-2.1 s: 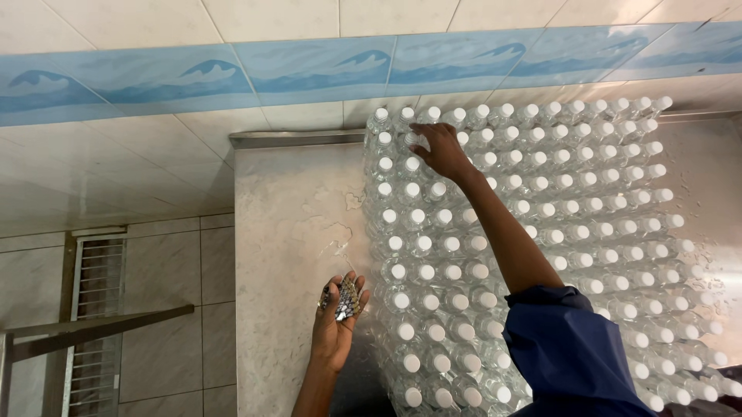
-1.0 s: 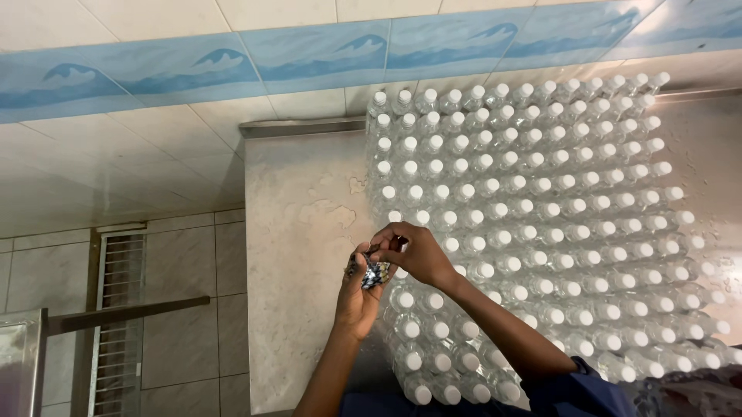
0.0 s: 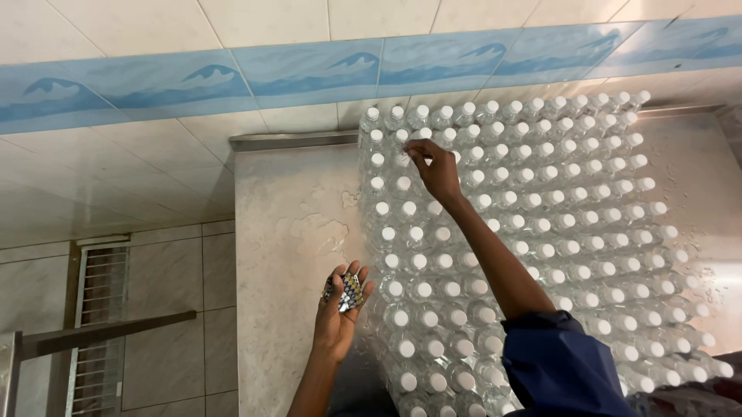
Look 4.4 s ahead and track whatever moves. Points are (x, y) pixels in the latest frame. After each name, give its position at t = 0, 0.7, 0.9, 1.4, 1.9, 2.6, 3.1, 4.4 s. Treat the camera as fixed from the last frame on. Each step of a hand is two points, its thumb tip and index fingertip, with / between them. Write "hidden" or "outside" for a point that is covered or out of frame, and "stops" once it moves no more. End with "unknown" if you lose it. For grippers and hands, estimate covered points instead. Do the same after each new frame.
bunch of shiny printed bottle seals: (348, 292) (347, 290) (347, 293) (346, 294) (368, 291) (366, 293) (353, 289) (346, 295)
clear plastic bottle seal: hidden hidden hidden hidden hidden (376, 270) (404, 169) (402, 180)
left hand: (337, 282)/(346, 269) (337, 279)/(345, 268) (337, 281)/(345, 270) (335, 282)/(344, 271) (355, 275)/(362, 258) (359, 280)/(366, 267) (343, 277)/(350, 267) (337, 284)/(344, 272)
right hand: (411, 150)/(407, 144) (401, 163)/(404, 158) (401, 165)/(408, 153) (406, 169)/(401, 147) (370, 289)/(368, 264) (385, 278)/(377, 259) (407, 170)/(404, 161) (401, 193)/(393, 178)

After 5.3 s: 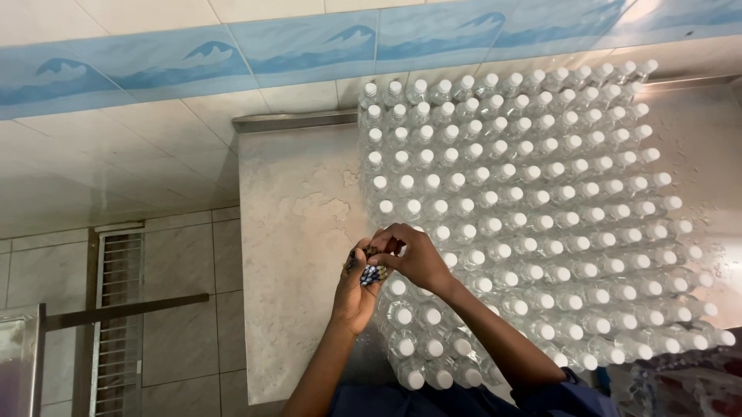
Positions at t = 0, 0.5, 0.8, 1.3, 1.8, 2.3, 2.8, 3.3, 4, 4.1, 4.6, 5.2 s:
bunch of shiny printed bottle seals: (370, 270) (394, 290) (403, 299) (373, 304) (357, 290) (355, 286) (357, 288) (357, 287) (360, 282) (366, 278) (392, 300) (431, 335)
clear plastic bottle seal: hidden hidden (409, 279) (406, 173) (404, 178) (405, 177) (404, 174) (407, 180) hidden hidden hidden hidden
left hand: (358, 251)/(369, 239) (388, 277)/(392, 262) (391, 286)/(396, 273) (364, 292)/(368, 282) (346, 278)/(353, 269) (346, 274)/(353, 265) (348, 275)/(355, 266) (348, 275)/(355, 266) (349, 268)/(356, 259) (354, 263)/(362, 255) (388, 282)/(396, 271) (423, 324)/(425, 311)
right hand: (369, 265)/(374, 243) (401, 285)/(399, 265) (420, 284)/(411, 269) (410, 174)/(405, 163) (411, 177)/(403, 171) (412, 177)/(408, 172) (412, 178)/(403, 166) (409, 186)/(406, 176) (402, 197)/(396, 180) (393, 237)/(387, 225) (396, 293)/(402, 281) (449, 322)/(443, 301)

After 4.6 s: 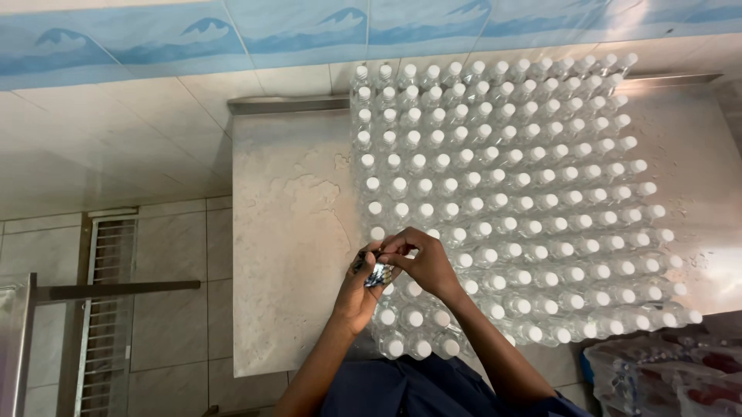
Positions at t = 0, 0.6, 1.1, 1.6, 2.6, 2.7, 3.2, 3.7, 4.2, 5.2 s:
bunch of shiny printed bottle seals: (376, 270) (412, 305) (371, 339) (337, 322) (345, 306) (347, 298) (382, 298) (378, 298) (358, 299) (355, 298)
clear plastic bottle seal: hidden (423, 284) (412, 193) (396, 180) (397, 181) hidden hidden hidden hidden hidden
clear plastic bottle seal: hidden hidden hidden hidden hidden hidden hidden (387, 275) (399, 201) (400, 207)
left hand: (371, 252)/(380, 243) (405, 294)/(407, 282) (362, 331)/(362, 317) (326, 313)/(329, 300) (335, 297)/(338, 284) (335, 287)/(340, 275) (373, 281)/(379, 269) (375, 289)/(377, 277) (353, 287)/(355, 276) (351, 287)/(353, 276)
right hand: (379, 261)/(385, 251) (428, 289)/(423, 270) (420, 193)/(408, 185) (401, 181)/(392, 175) (405, 194)/(393, 171) (391, 212)/(389, 201) (382, 292)/(386, 280) (393, 280)/(392, 263) (400, 198)/(395, 193) (399, 215)/(402, 201)

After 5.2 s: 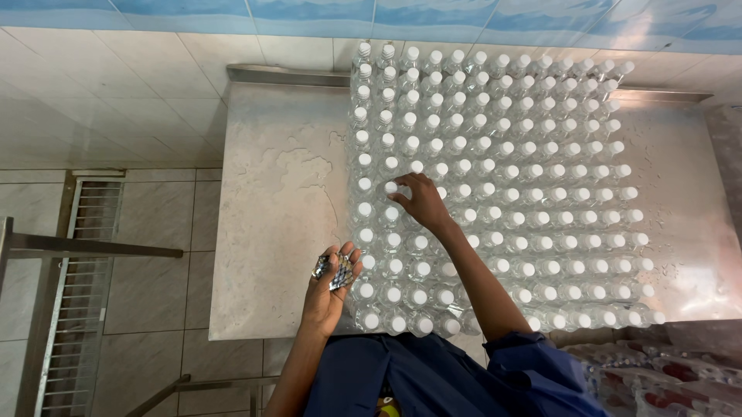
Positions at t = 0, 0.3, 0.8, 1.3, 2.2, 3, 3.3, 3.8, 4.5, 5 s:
bunch of shiny printed bottle seals: (337, 271) (335, 270) (360, 259) (381, 261) (344, 276) (344, 265) (343, 265) (363, 228) (377, 239) (361, 230)
clear plastic bottle seal: hidden hidden hidden (385, 237) (413, 39) (414, 54) (414, 56) hidden hidden hidden
left hand: (334, 259)/(338, 249) (331, 258)/(335, 247) (354, 243)/(364, 230) (377, 245)/(385, 235) (333, 264)/(335, 256) (335, 252)/(338, 247) (333, 252)/(334, 248) (352, 213)/(357, 207) (367, 225)/(374, 216) (355, 217)/(361, 213)
right hand: (389, 196)/(394, 182) (392, 203)/(395, 182) (363, 259)/(366, 237) (388, 251)/(386, 231) (419, 35)/(418, 32) (412, 61)/(413, 49) (411, 66)/(409, 50) (372, 215)/(357, 188) (380, 217)/(369, 195) (406, 139)/(401, 140)

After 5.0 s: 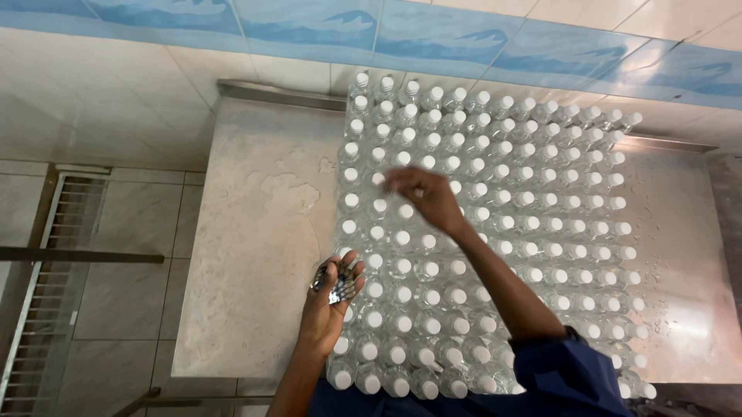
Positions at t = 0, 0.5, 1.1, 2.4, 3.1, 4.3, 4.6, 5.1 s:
bunch of shiny printed bottle seals: (339, 283) (323, 292) (327, 292) (349, 295) (334, 294) (321, 292) (319, 294) (316, 299)
clear plastic bottle seal: (384, 188) (409, 98) (412, 110) hidden hidden hidden hidden hidden
clear plastic bottle seal: hidden hidden hidden hidden (396, 193) (409, 134) stops
left hand: (333, 269)/(340, 262) (313, 278)/(320, 269) (319, 277)/(325, 270) (344, 277)/(353, 270) (327, 280)/(340, 266) (312, 279)/(323, 267) (310, 281)/(322, 269) (305, 287)/(318, 274)
right hand: (395, 188)/(389, 189) (412, 97)/(411, 88) (410, 120)/(414, 96) (353, 283)/(349, 250) (404, 193)/(399, 194) (407, 141)/(418, 128) (407, 144)/(404, 127) (404, 145)/(403, 130)

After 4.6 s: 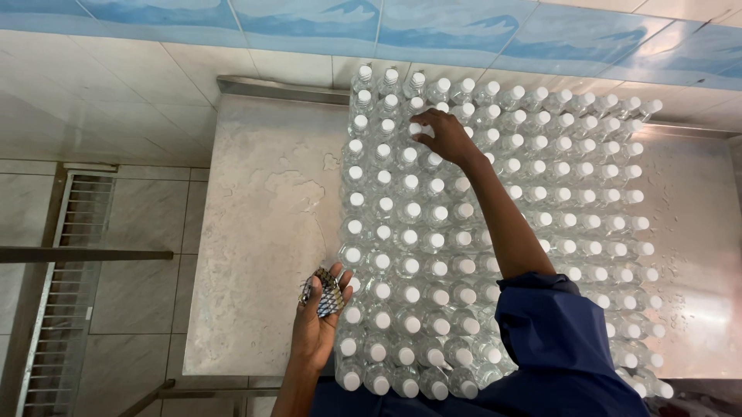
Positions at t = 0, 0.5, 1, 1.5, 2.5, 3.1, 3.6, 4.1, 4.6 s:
bunch of shiny printed bottle seals: (327, 295) (324, 301) (337, 295) (355, 311) (342, 329) (322, 332) (297, 343) (295, 339) (304, 334)
clear plastic bottle seal: hidden hidden hidden hidden hidden (405, 249) (417, 144) (412, 144) (410, 153)
left hand: (317, 283)/(329, 269) (312, 290)/(325, 275) (329, 284)/(339, 269) (352, 294)/(363, 280) (339, 310)/(352, 299) (316, 317)/(328, 303) (288, 330)/(303, 312) (284, 324)/(296, 309) (292, 319)/(306, 303)
right hand: (414, 137)/(410, 120) (411, 139)/(409, 123) (357, 269)/(343, 249) (358, 293)/(357, 273) (359, 313)/(350, 305) (416, 257)/(417, 244) (420, 146)/(423, 138) (414, 143)/(413, 138) (406, 161)/(413, 151)

